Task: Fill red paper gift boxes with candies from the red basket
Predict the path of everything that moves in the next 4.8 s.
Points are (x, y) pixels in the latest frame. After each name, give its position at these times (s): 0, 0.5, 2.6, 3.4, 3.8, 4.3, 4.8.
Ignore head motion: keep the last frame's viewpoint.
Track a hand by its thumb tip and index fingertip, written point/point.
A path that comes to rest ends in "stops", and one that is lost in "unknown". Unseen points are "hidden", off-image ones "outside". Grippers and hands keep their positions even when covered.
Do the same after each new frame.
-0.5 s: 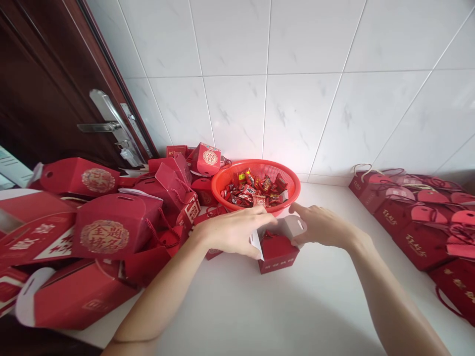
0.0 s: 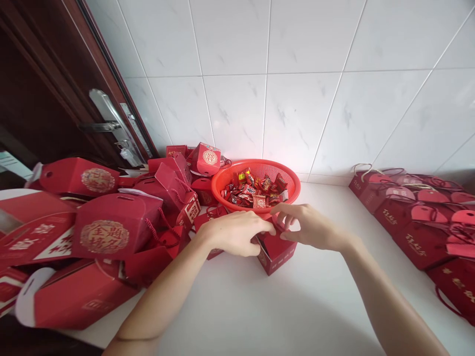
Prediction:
small red paper gift box: (275, 247) (274, 250) (285, 271) (317, 272) (319, 271) (328, 281) (320, 280)
left hand: (257, 249)/(274, 243) (268, 240)/(274, 239) unknown
right hand: (285, 233)/(273, 224) (286, 232)/(280, 235) (289, 252)/(288, 260) (321, 249)/(323, 261) (319, 250)/(321, 261) (328, 255)/(329, 268) (321, 265)/(333, 291)

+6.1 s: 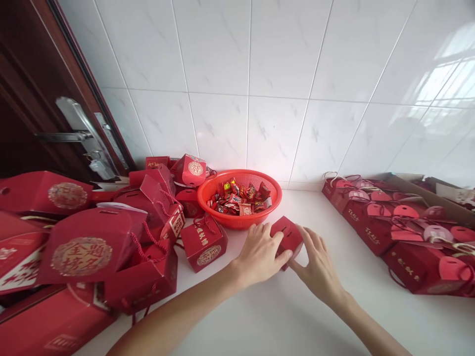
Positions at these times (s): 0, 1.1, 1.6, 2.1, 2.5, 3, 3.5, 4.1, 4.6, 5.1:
small red paper gift box: (286, 240) outside hidden hidden hidden hidden hidden hidden hidden hidden
red gift box with cord handles: (203, 243) (203, 243) (203, 243) (203, 243) (209, 248) (232, 253) (255, 251) (257, 255) (255, 253) (257, 243)
left hand: (291, 248)/(281, 241) (294, 262)/(295, 251) (291, 268)/(292, 259) (235, 221)/(235, 212) (222, 239)/(215, 226) (231, 248)/(226, 223) (247, 233)/(253, 224) (258, 229)/(260, 234) (248, 260)/(256, 228) (249, 265)/(252, 228)
right hand: (289, 251)/(294, 225) outside unknown

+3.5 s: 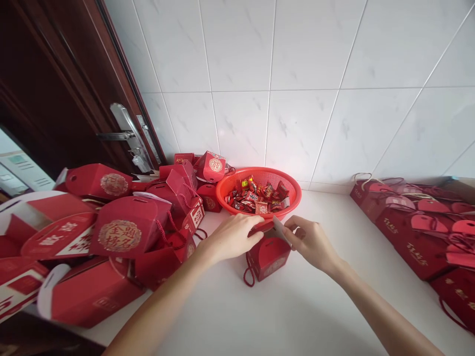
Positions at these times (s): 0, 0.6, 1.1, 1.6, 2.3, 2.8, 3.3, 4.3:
red gift box with cord handles: (267, 252) (269, 258) (267, 256) (271, 247) (277, 260) (277, 260) (273, 261) (268, 257)
left hand: (260, 233)/(267, 224) (271, 230)/(273, 236) (259, 261)/(270, 228) (259, 267)/(266, 228) (265, 260)/(267, 224) (265, 258)/(258, 226) (258, 270)/(255, 227) (250, 269)/(251, 225)
right hand: (281, 225)/(284, 235) (283, 247)/(284, 257) (287, 266)/(276, 237) (288, 274)/(274, 236) (295, 274)/(283, 226) (297, 274)/(278, 226) (298, 275)/(279, 224) (296, 261)/(277, 226)

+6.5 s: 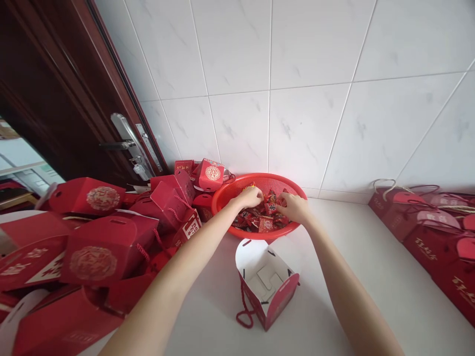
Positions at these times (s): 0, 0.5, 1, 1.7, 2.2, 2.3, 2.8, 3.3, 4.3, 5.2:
handful of wrapped candies: hidden hidden hidden hidden hidden hidden hidden (275, 202) (280, 190) (283, 189)
left hand: (259, 204)/(264, 202) (253, 217)/(258, 214) (272, 205)/(273, 204) (251, 204)/(257, 206) (249, 204)/(259, 193) (249, 203)/(259, 191) (264, 206)/(265, 194) (254, 194)/(260, 196) (271, 184)/(270, 189) (270, 186)/(272, 198)
right hand: (277, 205)/(277, 203) (276, 207)/(277, 207) (276, 202)/(277, 205) (277, 205)/(277, 207) (276, 206)/(276, 206) (276, 205)/(276, 205) (276, 206)/(275, 206) (275, 205)/(276, 206) (274, 190)/(278, 186) (278, 190)/(285, 182)

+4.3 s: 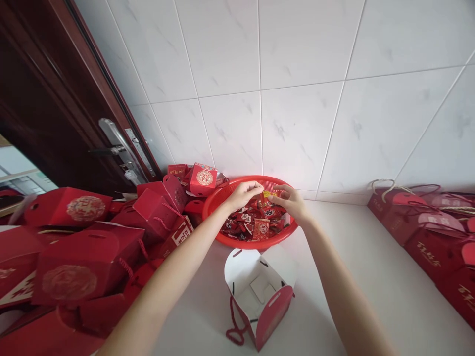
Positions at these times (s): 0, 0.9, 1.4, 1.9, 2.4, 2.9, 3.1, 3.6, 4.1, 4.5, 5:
left hand: (264, 189)/(263, 193) (264, 190)/(267, 202) (267, 223)/(268, 211) (264, 230)/(272, 212) (264, 223)/(273, 215) (274, 222)/(278, 216) (275, 221)/(278, 216) (282, 230)/(284, 218) (264, 210)/(273, 205) (262, 204)/(269, 200) (263, 191)/(266, 191)
right hand: (266, 195)/(272, 191) (272, 194)/(279, 186) (278, 193)/(285, 190) (278, 193)/(285, 190) (278, 194)/(284, 190) (277, 194)/(282, 190) (277, 194)/(282, 190) (277, 193)/(282, 189) (278, 193)/(284, 189) (278, 192)/(284, 189) (275, 191)/(279, 188)

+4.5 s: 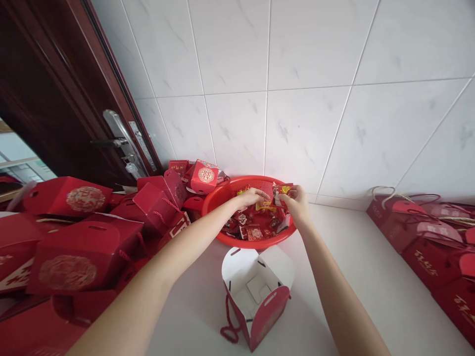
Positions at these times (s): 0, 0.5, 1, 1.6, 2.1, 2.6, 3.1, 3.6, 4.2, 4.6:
left hand: (262, 204)/(269, 201) (264, 191)/(267, 191) (258, 199)/(261, 197) (258, 219)/(262, 217) (256, 206)/(260, 198) (257, 222)/(271, 208) (261, 199)/(264, 190) (267, 198)/(277, 181) (242, 204)/(244, 204) (250, 207)/(248, 208)

